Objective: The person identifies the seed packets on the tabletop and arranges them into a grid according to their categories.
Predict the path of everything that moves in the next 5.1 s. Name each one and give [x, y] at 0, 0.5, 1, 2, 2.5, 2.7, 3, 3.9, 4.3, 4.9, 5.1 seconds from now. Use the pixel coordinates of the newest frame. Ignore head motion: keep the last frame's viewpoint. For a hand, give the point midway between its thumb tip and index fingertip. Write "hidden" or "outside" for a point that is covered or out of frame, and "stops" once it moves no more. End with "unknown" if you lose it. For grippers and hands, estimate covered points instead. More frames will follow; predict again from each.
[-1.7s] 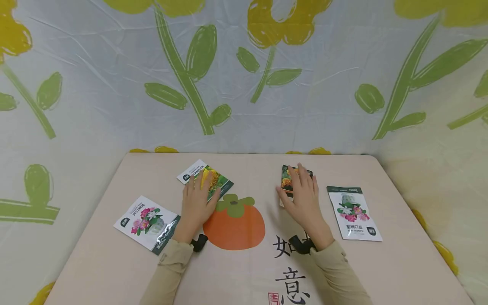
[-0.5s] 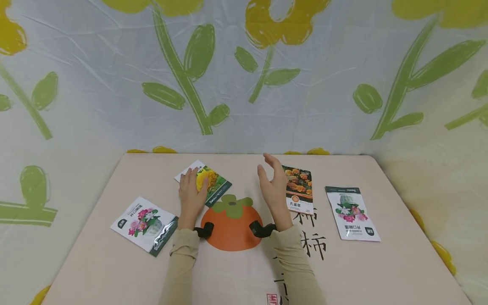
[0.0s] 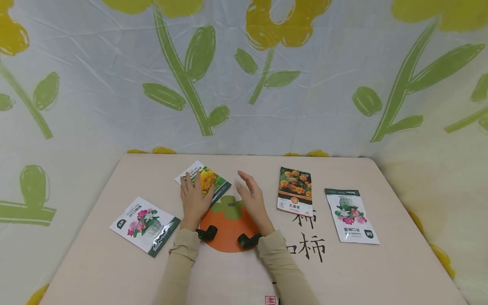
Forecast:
yellow flower seed packet: [203, 182] [204, 183] [205, 184] [207, 184] [210, 186] [211, 186] [212, 187] [216, 189] [218, 189] stops
right hand: [246, 178] [232, 194] [232, 197] [234, 197] [238, 200] [239, 200] [240, 202] [241, 201] [241, 202] [239, 203] [238, 205]

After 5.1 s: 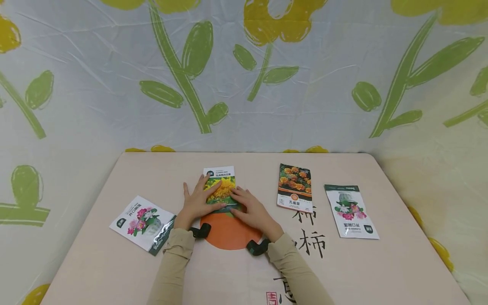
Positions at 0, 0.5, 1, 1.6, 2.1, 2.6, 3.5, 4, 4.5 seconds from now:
yellow flower seed packet: [220, 188] [221, 188] [222, 188] [224, 186] [224, 184] [225, 184] [225, 182] stops
right hand: [238, 203] [238, 203] [239, 201] [241, 199] [242, 198] [243, 197] [243, 195] stops

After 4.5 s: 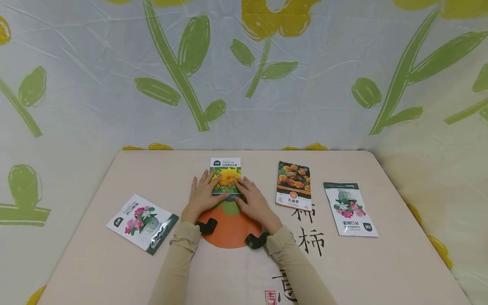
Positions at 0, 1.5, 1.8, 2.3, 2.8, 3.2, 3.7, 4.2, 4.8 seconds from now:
right hand: [243, 191] [244, 177] [244, 172] [243, 169] [243, 170] [243, 170] [247, 166] [264, 155] [294, 151]

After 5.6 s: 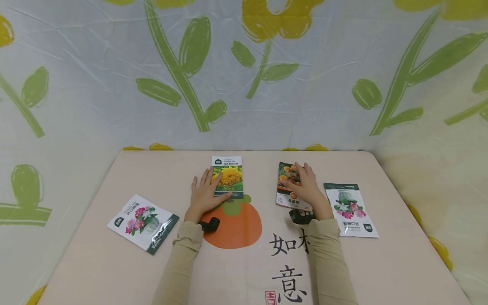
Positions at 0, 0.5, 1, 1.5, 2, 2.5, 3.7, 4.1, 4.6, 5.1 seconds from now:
orange marigold seed packet: [294, 186] [293, 185] [293, 185] [292, 185] [290, 184] [287, 183] [279, 180] [276, 179] [273, 177] [269, 177]
right hand: [298, 172] [291, 182] [291, 182] [289, 182] [287, 181] [285, 180] [278, 177] unknown

